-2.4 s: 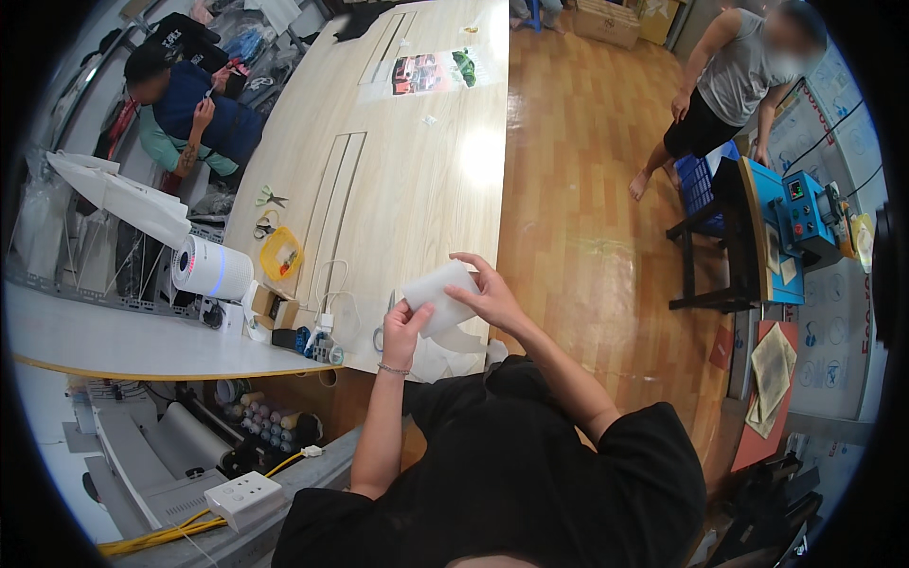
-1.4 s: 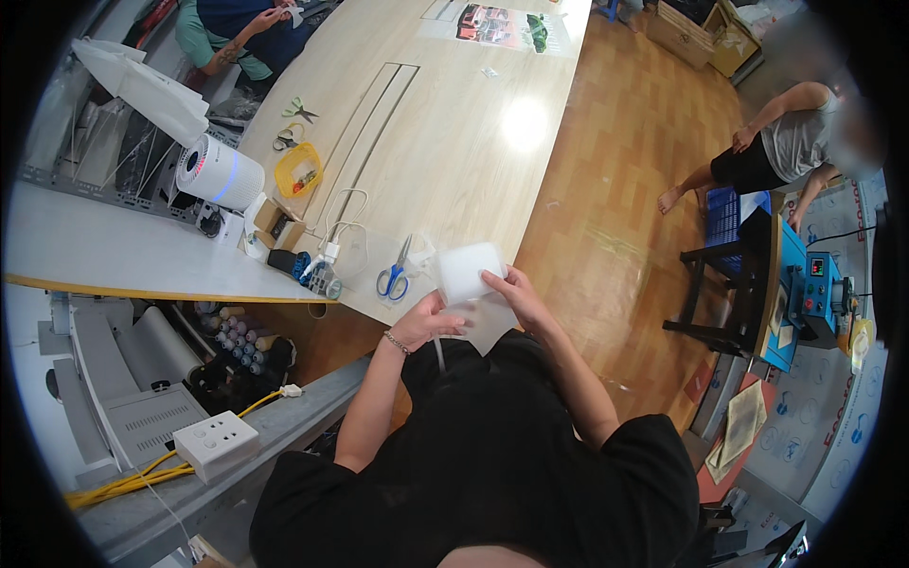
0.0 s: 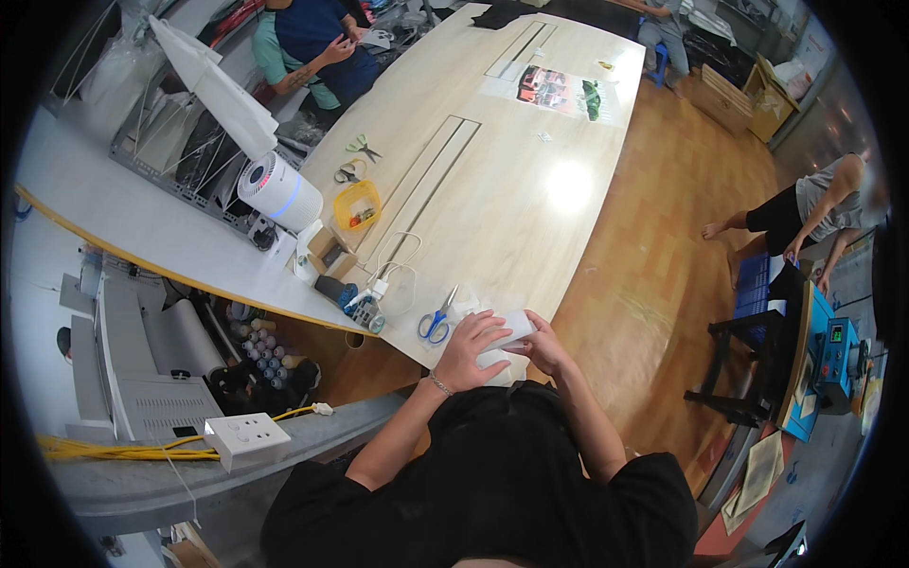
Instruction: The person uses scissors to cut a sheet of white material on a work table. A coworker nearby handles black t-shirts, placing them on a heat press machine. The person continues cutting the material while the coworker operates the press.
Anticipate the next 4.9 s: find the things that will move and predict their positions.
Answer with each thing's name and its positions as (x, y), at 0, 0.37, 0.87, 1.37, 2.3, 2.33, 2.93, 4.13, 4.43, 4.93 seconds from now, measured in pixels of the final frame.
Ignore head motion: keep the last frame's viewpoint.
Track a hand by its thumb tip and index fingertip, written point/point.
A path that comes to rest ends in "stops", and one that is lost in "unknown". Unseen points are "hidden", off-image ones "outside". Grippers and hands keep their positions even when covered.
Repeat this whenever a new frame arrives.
translucent white sheet: (504, 331) (488, 330) (512, 326) (526, 308) (495, 320) (496, 320) (499, 313) (492, 311) (486, 312) (494, 310)
left hand: (500, 354)/(509, 332) (486, 332)/(478, 316) (495, 334)/(484, 318) (450, 320)/(433, 307) (455, 365)/(433, 317) (454, 367)/(432, 319) (457, 362)/(434, 316) stops
right hand: (516, 335)/(512, 315) (517, 322)/(506, 318) (514, 330)/(509, 328) (525, 312)/(523, 307) (497, 326)/(496, 320) (495, 328)/(495, 321) (497, 323)/(497, 315) (490, 326)/(501, 313) (484, 334)/(500, 311) (493, 323)/(522, 300)

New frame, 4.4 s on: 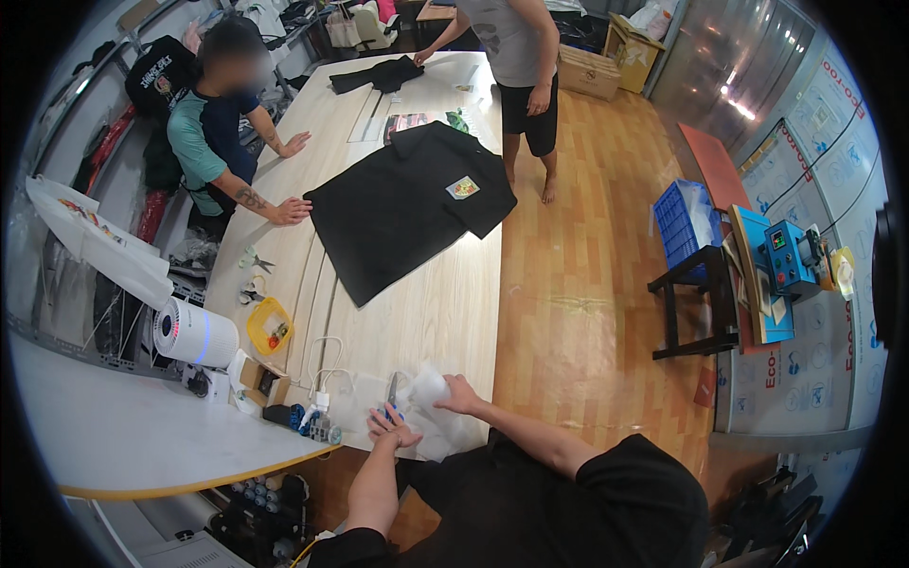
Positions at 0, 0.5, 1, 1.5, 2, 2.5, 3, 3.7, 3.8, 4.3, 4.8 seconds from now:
left hand: (424, 439)/(384, 405) (423, 437)/(384, 404) (424, 437)/(384, 404) (425, 436)/(383, 404) (424, 439)/(384, 404) (423, 437)/(382, 403) (418, 445)/(383, 409) (462, 185)/(460, 183) (466, 180)/(466, 178) (464, 178)/(466, 176) (451, 195)/(455, 186)
right hand: (435, 407)/(441, 379) (440, 395)/(458, 362) (437, 410)/(457, 365) (440, 416)/(456, 365) (440, 416)/(458, 368) (455, 371)/(479, 341) (445, 348)/(488, 314) (456, 358)/(485, 327) stops

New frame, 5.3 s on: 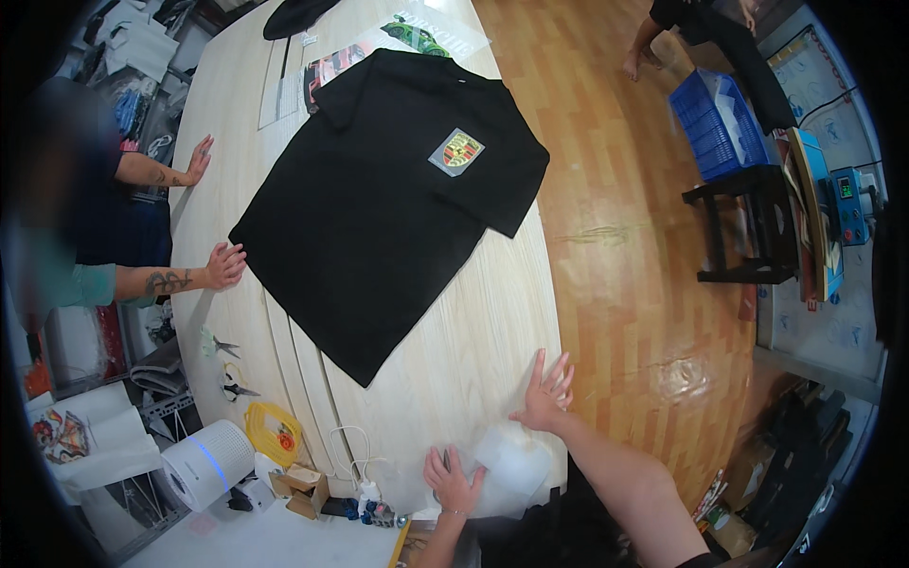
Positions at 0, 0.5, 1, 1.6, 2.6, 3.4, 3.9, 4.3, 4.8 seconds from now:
translucent white sheet: (513, 454) (513, 454) (513, 454) (513, 454) (513, 454) (513, 454) (513, 454) (513, 454) (497, 473)
left hand: (481, 467)/(452, 448) (481, 466)/(457, 446) (482, 465)/(457, 446) (481, 464)/(457, 445) (475, 463)/(451, 442) (478, 458)/(454, 437) (484, 462)/(459, 443) (471, 453)/(452, 433) (454, 461)/(446, 451)
right hand: (512, 417)/(545, 352) (513, 417)/(545, 350) (514, 417)/(548, 349) (515, 416)/(547, 347) (508, 413)/(536, 348) (506, 412)/(535, 345) (511, 406)/(547, 339) (512, 403)/(534, 358) (517, 484)/(520, 461)

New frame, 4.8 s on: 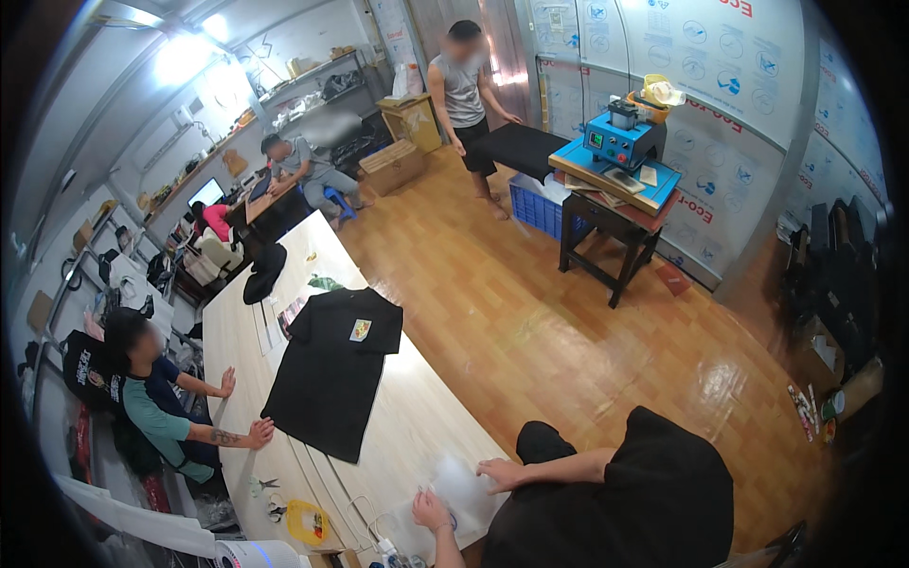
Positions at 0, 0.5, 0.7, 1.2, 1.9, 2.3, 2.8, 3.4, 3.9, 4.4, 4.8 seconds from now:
translucent white sheet: (457, 483) (461, 486) (465, 488) (474, 488) (454, 479) (437, 479) (428, 487) (453, 472) stops
left hand: (430, 492)/(426, 492) (433, 487)/(435, 498) (438, 488)/(437, 497) (453, 494)/(449, 495) (436, 472)/(437, 476) (434, 471)/(440, 472) (432, 479)/(434, 477) (438, 463)/(440, 457) (439, 457)/(442, 451) (448, 460)/(445, 456) (450, 462)/(441, 454)
right hand: (487, 492)/(479, 475) (486, 490)/(482, 480) (498, 497)/(486, 481) (503, 494)/(497, 482) (469, 486)/(474, 481) (462, 482)/(462, 475) (467, 483)/(450, 437) (468, 438)/(444, 460) (465, 450)/(454, 463) (463, 469)/(450, 458) (465, 465)/(455, 454)

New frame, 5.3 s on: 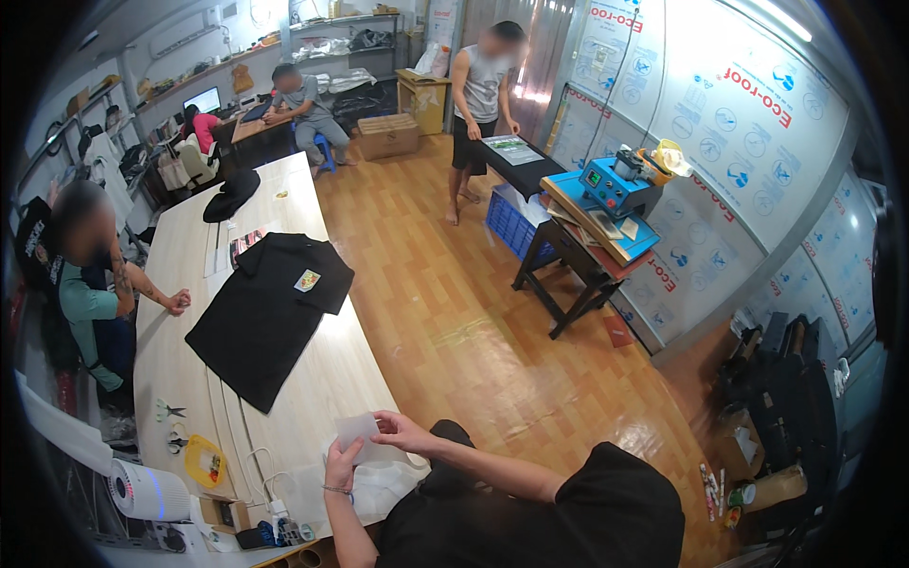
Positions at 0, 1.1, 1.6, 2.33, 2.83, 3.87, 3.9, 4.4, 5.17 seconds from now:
translucent white sheet: (357, 436) (361, 455) (363, 461) (363, 461) (363, 461) (363, 461) (363, 461) (359, 459) (300, 446)
left hand: (361, 440)/(358, 430) (347, 472)/(329, 466) (365, 477)/(322, 467) unknown
right hand: (371, 438)/(364, 420) (399, 456)/(399, 437) (402, 479)/(394, 450) (408, 481)/(395, 457) (409, 479)/(396, 456) (410, 484)/(397, 460) (410, 484)/(397, 460) (406, 478)/(399, 451) (339, 466)/(318, 439)

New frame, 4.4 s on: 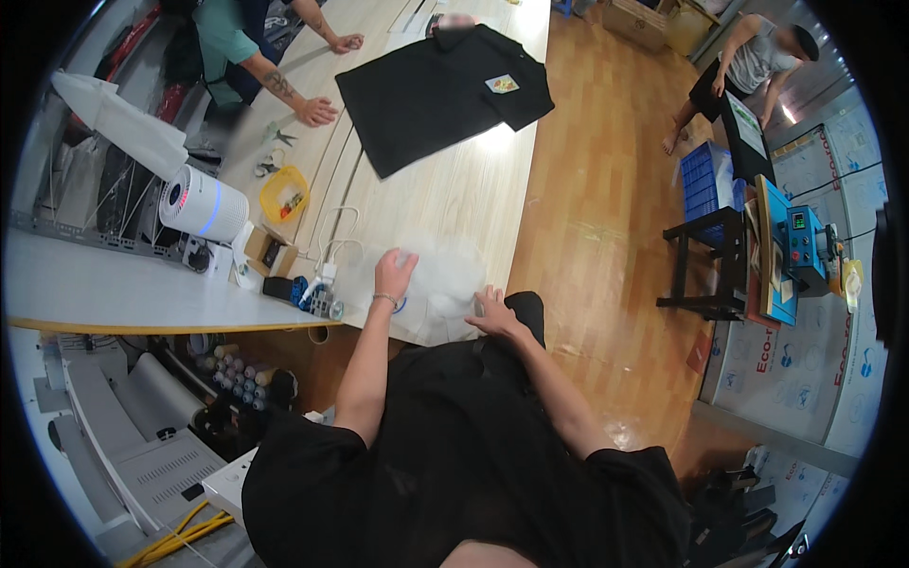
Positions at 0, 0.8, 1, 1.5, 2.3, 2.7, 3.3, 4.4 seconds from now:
translucent white sheet: (440, 275) (405, 230) (401, 263) (369, 281) (471, 199) (464, 245) (434, 263) (420, 265)
left hand: (415, 257)/(404, 254) (364, 216)/(387, 208) (338, 227)/(370, 211) (314, 271)/(336, 241) (502, 296)/(498, 284) (405, 283)/(395, 279) (414, 273)/(416, 261) (380, 263)/(399, 259)
right hand: (466, 322)/(478, 293) (428, 276)/(426, 234) (437, 275)/(428, 268) (407, 324)/(384, 298) (464, 176)/(466, 179) (475, 236)/(476, 234) (439, 257)/(437, 247) (439, 272)/(441, 262)

